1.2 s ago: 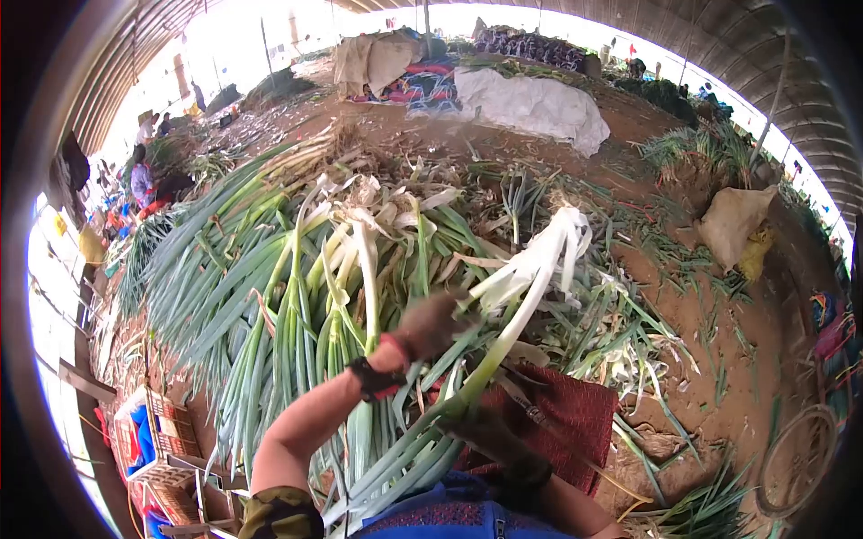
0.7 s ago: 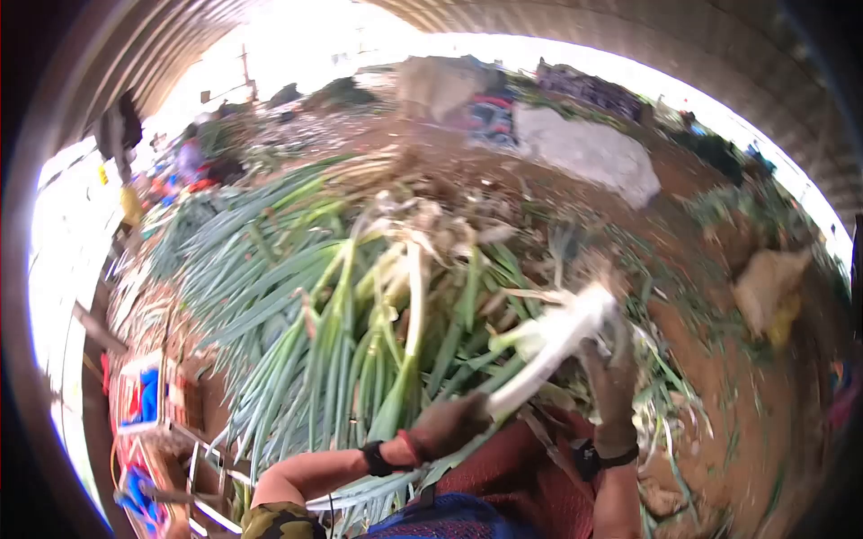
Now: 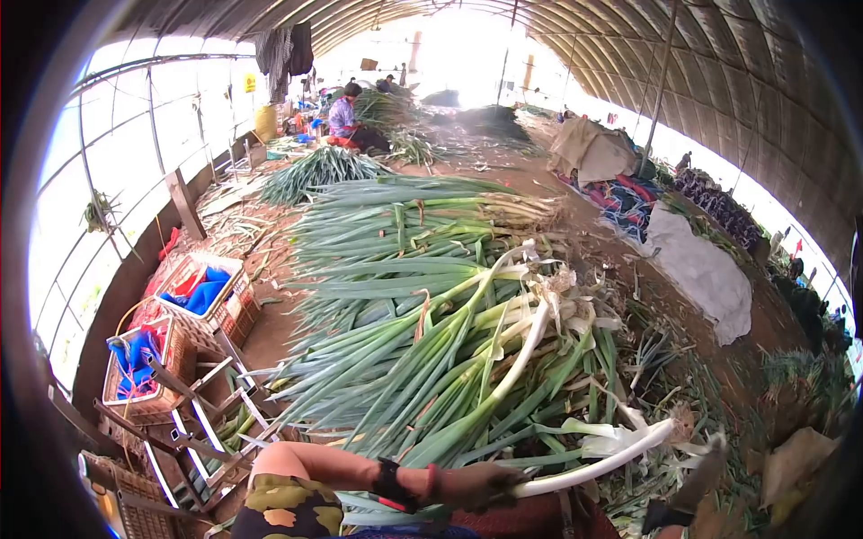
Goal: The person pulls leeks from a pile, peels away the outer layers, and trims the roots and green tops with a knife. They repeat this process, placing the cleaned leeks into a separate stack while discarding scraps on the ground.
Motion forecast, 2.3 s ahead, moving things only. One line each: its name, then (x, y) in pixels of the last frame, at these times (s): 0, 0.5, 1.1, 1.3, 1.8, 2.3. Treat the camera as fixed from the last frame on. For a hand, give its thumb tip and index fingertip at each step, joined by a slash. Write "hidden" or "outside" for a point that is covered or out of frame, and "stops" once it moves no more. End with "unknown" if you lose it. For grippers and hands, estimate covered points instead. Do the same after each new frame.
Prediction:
long leek with white stalk and green leaves: (553, 482) (549, 488) (521, 481) (527, 482) (560, 489) outside
left hand: (514, 498)/(527, 491) (503, 504)/(525, 504) (479, 501)/(505, 493) (491, 507)/(504, 504) (501, 486)/(504, 482) (651, 505)/(684, 485)
right hand: (714, 446)/(718, 445) (625, 430)/(637, 416) (663, 426)/(668, 426) (686, 433)/(689, 432) (615, 493)/(628, 486) outside

